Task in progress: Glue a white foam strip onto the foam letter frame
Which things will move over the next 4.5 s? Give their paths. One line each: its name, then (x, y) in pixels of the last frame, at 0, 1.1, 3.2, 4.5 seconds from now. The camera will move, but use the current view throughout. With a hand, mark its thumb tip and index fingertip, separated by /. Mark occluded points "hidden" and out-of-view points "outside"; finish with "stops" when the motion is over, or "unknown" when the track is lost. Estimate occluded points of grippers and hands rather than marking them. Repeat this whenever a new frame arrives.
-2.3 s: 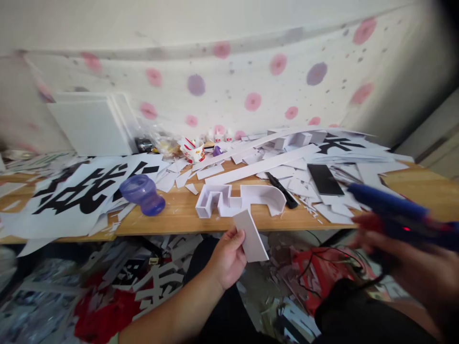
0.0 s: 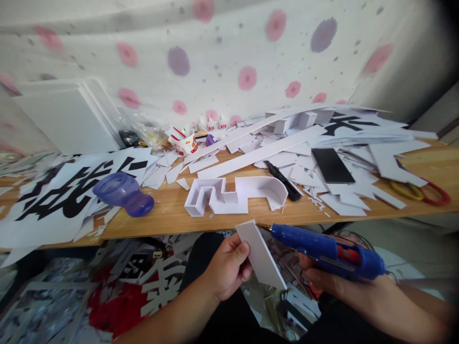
short white foam strip: (261, 254) (255, 248) (228, 221) (229, 224)
left hand: (248, 243)/(257, 249) (243, 240)/(249, 244) (220, 220)/(226, 220) (222, 223)/(227, 225)
right hand: (307, 271)/(306, 264) (312, 280)/(308, 264) (301, 280)/(293, 256) (311, 287)/(318, 285)

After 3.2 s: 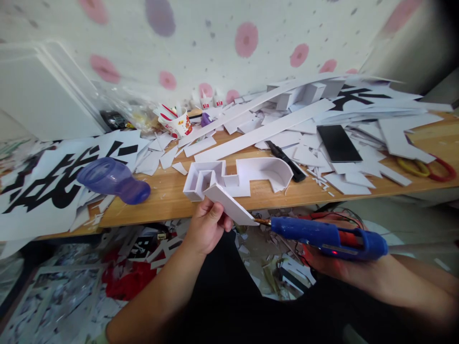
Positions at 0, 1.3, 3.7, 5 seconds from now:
short white foam strip: (231, 205) (232, 209) (256, 224) (231, 191)
left hand: (222, 205)/(228, 204) (224, 209)/(229, 210) (246, 230)/(237, 233) (202, 196)/(209, 188)
right hand: (308, 260)/(299, 237) (321, 268)/(327, 265) (317, 198)/(301, 167) (245, 188)/(238, 186)

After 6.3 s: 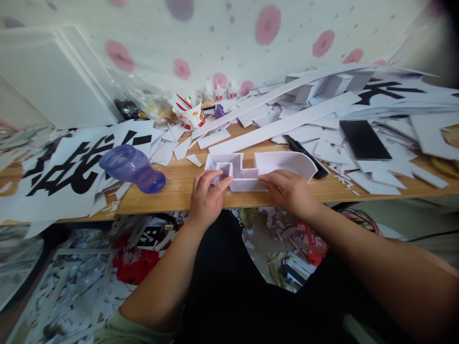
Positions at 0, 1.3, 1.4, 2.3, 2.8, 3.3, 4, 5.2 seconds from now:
blue hot glue gun: hidden hidden hidden outside hidden hidden (261, 169) (262, 167)
left hand: (218, 188)/(233, 179) (219, 191)/(230, 178) (219, 191)/(228, 178) (264, 205)/(279, 183) (264, 213)/(274, 190) (266, 215)/(271, 196) (267, 214)/(269, 199) (265, 217)/(271, 205)
right hand: (267, 182)/(258, 180) (266, 184)/(256, 180) (266, 183)/(256, 180) outside unknown

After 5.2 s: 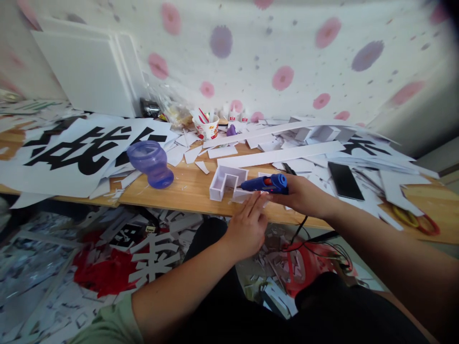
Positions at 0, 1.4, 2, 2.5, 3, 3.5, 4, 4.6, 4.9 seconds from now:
white foam letter frame: (247, 185) (255, 187) stops
left hand: (260, 229)/(267, 219) (222, 201)/(225, 190) (225, 203)/(231, 200) (225, 203)/(232, 200) (225, 203)/(232, 198) (225, 203)/(232, 188) stops
right hand: (266, 195)/(264, 193) (384, 184)/(388, 171) (265, 200)/(266, 200) (265, 199)/(266, 201) (265, 199)/(265, 201) (265, 199)/(265, 201) (266, 199)/(264, 201) (266, 199)/(265, 201) (263, 200)/(260, 196)

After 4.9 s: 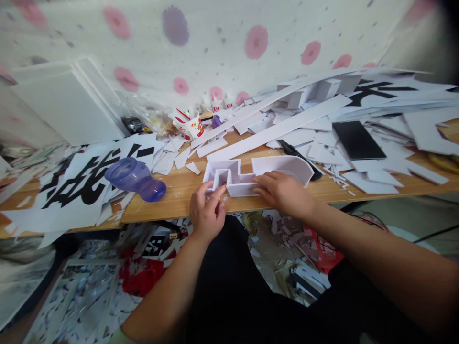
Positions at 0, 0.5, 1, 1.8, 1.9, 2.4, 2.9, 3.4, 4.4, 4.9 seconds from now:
left hand: (220, 203)/(224, 186) (219, 202)/(227, 187) (219, 202)/(227, 188) (218, 203)/(227, 188) (218, 203)/(227, 188) (219, 202)/(228, 188) (220, 202)/(228, 195) stops
right hand: (257, 189)/(255, 185) (258, 189)/(256, 190) (258, 188)/(257, 192) (257, 187)/(256, 189) (257, 187)/(256, 190) (257, 187)/(257, 191) (265, 190)/(261, 188) (265, 189)/(265, 194) (263, 190)/(260, 189) (261, 191)/(259, 192)

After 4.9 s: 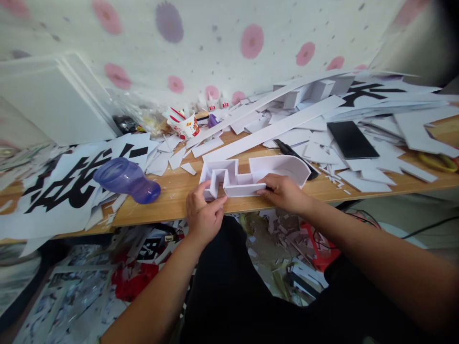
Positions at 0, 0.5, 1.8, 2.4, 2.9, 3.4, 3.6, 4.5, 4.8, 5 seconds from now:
short white foam strip: (245, 190) (244, 191) (244, 188) (246, 191) (226, 195) (220, 191) (218, 190) (245, 202) (248, 204) (253, 204)
white foam letter frame: (251, 177) (249, 177) (248, 175) (249, 176) (222, 200) (217, 198) (216, 198) (239, 211) (242, 212) (247, 213)
small white foam sliver: hidden hidden hidden hidden (334, 166) (324, 176) (323, 177) (323, 172) (327, 179) (321, 183)
left hand: (219, 202)/(227, 197) (216, 204)/(222, 192) (211, 201)/(220, 188) (209, 200)/(219, 188) (175, 209)/(173, 202) (174, 211)/(178, 208) (176, 212)/(179, 210) (184, 210)/(181, 208) (186, 209)/(182, 206) (191, 209)/(188, 207)
right hand: (258, 191)/(256, 192) (254, 190)/(251, 180) (243, 192)/(228, 184) (351, 155)/(340, 151) (339, 167)/(333, 171) (326, 176)/(329, 184) (326, 177)/(328, 183) (327, 176)/(327, 178) (326, 185)/(332, 186) (326, 190)/(326, 194)

